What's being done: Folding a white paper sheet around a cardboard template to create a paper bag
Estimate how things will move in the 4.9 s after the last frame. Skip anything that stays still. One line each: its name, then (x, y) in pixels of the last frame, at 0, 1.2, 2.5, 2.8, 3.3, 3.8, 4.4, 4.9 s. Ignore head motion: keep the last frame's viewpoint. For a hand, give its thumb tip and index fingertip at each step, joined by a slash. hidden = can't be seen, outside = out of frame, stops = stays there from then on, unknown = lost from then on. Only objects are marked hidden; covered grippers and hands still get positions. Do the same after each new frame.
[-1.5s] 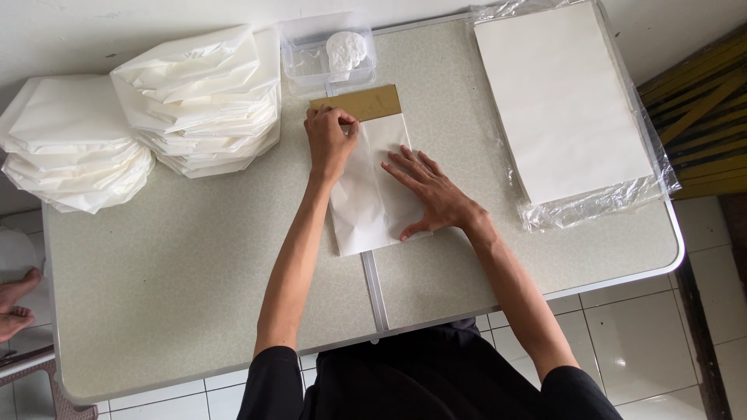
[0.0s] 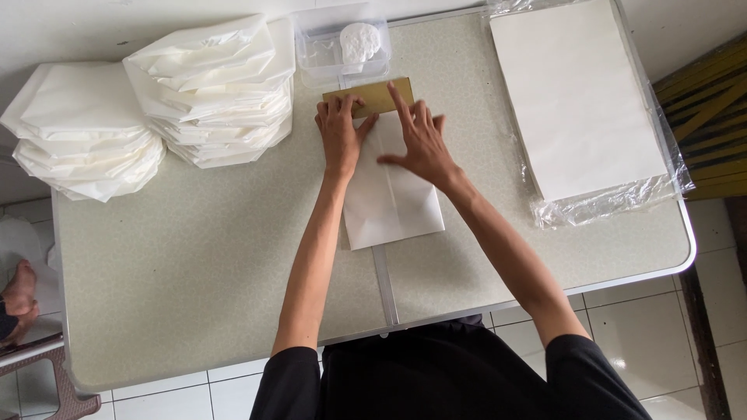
white paper sheet (bag): (391, 181) (378, 177) stops
left hand: (376, 116)/(361, 105) (351, 204)/(356, 198) (376, 246)/(362, 210) (390, 244)/(376, 207) (404, 246)/(386, 200) (410, 252)/(384, 201) (416, 251)/(380, 202) (390, 231)/(364, 207)
right hand: (378, 166)/(389, 86) (407, 194)/(394, 164) (420, 233)/(389, 184) (416, 227)/(383, 170) (420, 228)/(378, 174) (407, 240)/(379, 175) (407, 243)/(368, 180) (431, 224)/(399, 173)

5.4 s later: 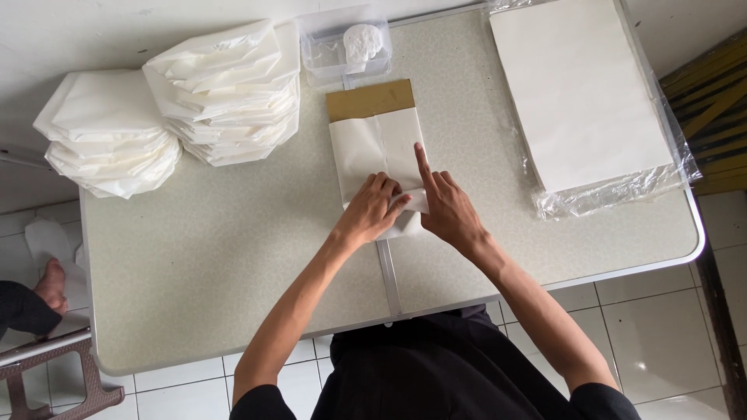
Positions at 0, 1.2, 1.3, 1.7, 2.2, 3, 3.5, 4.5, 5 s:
left hand: (413, 199)/(398, 196) (390, 183)/(394, 181) (390, 184)/(394, 184) (397, 200)/(397, 173) (396, 188)/(397, 185) (395, 181)/(402, 179) (394, 169)/(391, 159) (370, 185)/(360, 145) (381, 157)/(364, 127)
right hand: (436, 212)/(418, 147) (415, 201)/(423, 136) (415, 200)/(424, 136) (414, 199)/(423, 135) (419, 226)/(424, 137) (424, 199)/(412, 155) (421, 195)/(409, 156) (416, 176)/(419, 141) (397, 155)/(414, 119)

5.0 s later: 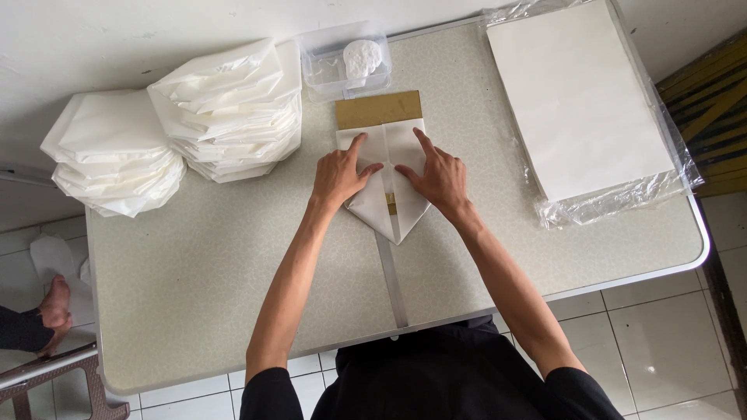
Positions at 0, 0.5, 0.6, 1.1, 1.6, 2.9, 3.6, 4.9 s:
left hand: (382, 168)/(365, 138) (379, 234)/(360, 206) (365, 239)/(361, 209) (385, 258)/(339, 214) (385, 253)/(358, 216) (375, 200)/(369, 187) (389, 172)/(375, 152) (395, 160)/(373, 151)
right hand: (399, 165)/(414, 130) (403, 222)/(406, 170) (417, 218)/(409, 176) (434, 227)/(415, 190) (431, 232)/(412, 182) (391, 198)/(407, 147) (412, 180)/(417, 150) (396, 175)/(423, 107)

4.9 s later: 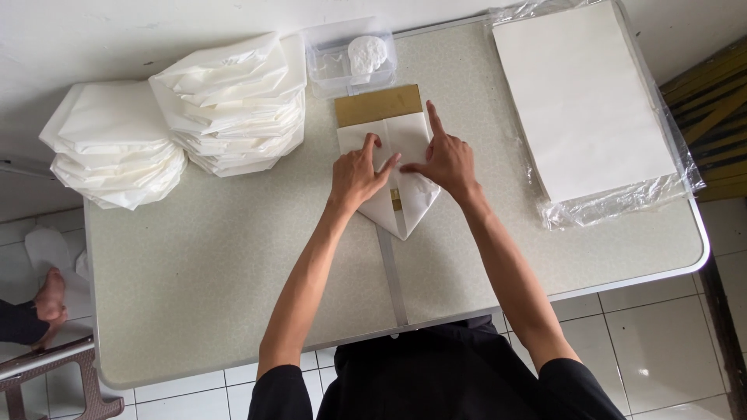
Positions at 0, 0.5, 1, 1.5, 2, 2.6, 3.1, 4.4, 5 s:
left hand: (400, 157)/(378, 149) (405, 166)/(379, 145) (404, 165)/(377, 146) (403, 164)/(376, 144) (370, 217)/(372, 132) (393, 174)/(382, 122) (379, 167)/(376, 124) (391, 161)/(373, 119) (392, 160)/(377, 130)
right hand: (400, 173)/(429, 105) (397, 164)/(430, 110) (429, 186)/(451, 140) (402, 244)/(429, 179) (421, 198)/(432, 158) (416, 191)/(425, 143) (354, 206)/(360, 130) (410, 221)/(417, 165) (394, 247)/(403, 169)

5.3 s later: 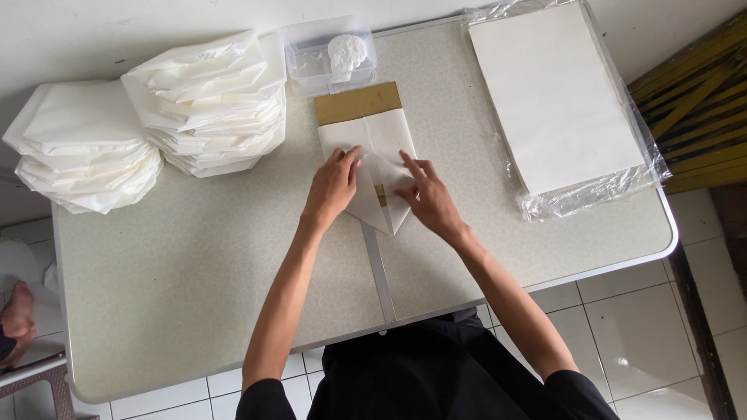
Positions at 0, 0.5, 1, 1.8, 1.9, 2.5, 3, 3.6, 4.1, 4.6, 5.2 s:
left hand: (359, 162)/(360, 148) (357, 183)/(356, 171) (365, 190)/(363, 183) (371, 190)/(366, 174) (371, 193)/(366, 184) (369, 193)/(372, 182) (367, 196)/(366, 189) (386, 217)/(383, 208) (393, 235)/(389, 233) (389, 221)/(385, 222) (385, 198)/(381, 199)
right hand: (396, 193)/(400, 152) (394, 172)/(395, 164) (404, 175)/(397, 174) (391, 183)/(390, 163) (391, 187)/(389, 171) (387, 182)/(380, 176) (400, 176)/(402, 180) (384, 197)/(385, 183) (389, 203)/(386, 191) (391, 212)/(384, 190) (397, 207)/(388, 199)

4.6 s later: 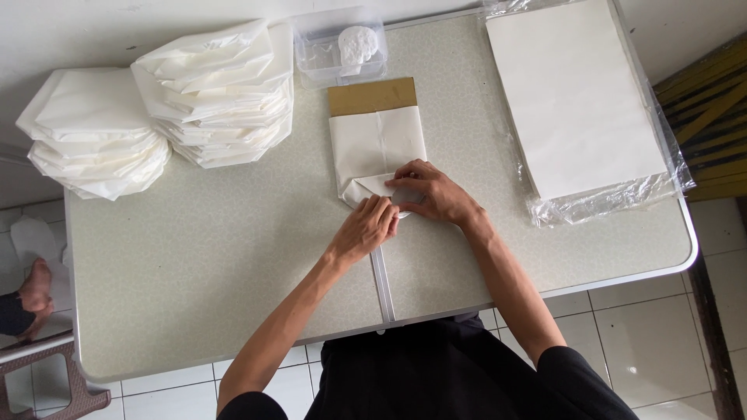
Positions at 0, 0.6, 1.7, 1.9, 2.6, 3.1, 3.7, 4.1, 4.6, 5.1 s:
brown cardboard template: (372, 97) (375, 97) (377, 98) (377, 98) (377, 98) (377, 98) (377, 99) (381, 97) (391, 99) (396, 101)
left hand: (394, 218)/(390, 219) (391, 194)/(387, 195) (384, 208)/(376, 203) (384, 202)/(373, 203) (383, 230)/(379, 223) (383, 220)/(383, 221) (384, 207)/(382, 209) (382, 203)/(379, 205) (379, 201)/(376, 203) (373, 196)/(368, 176)
right hand: (396, 210)/(390, 186) (403, 204)/(394, 196) (393, 193)/(393, 184) (391, 203)/(393, 193) (399, 237)/(401, 201) (403, 215)/(409, 212) (402, 209)/(408, 207) (401, 205)/(396, 193) (400, 205)/(392, 202) (394, 203)/(392, 201)

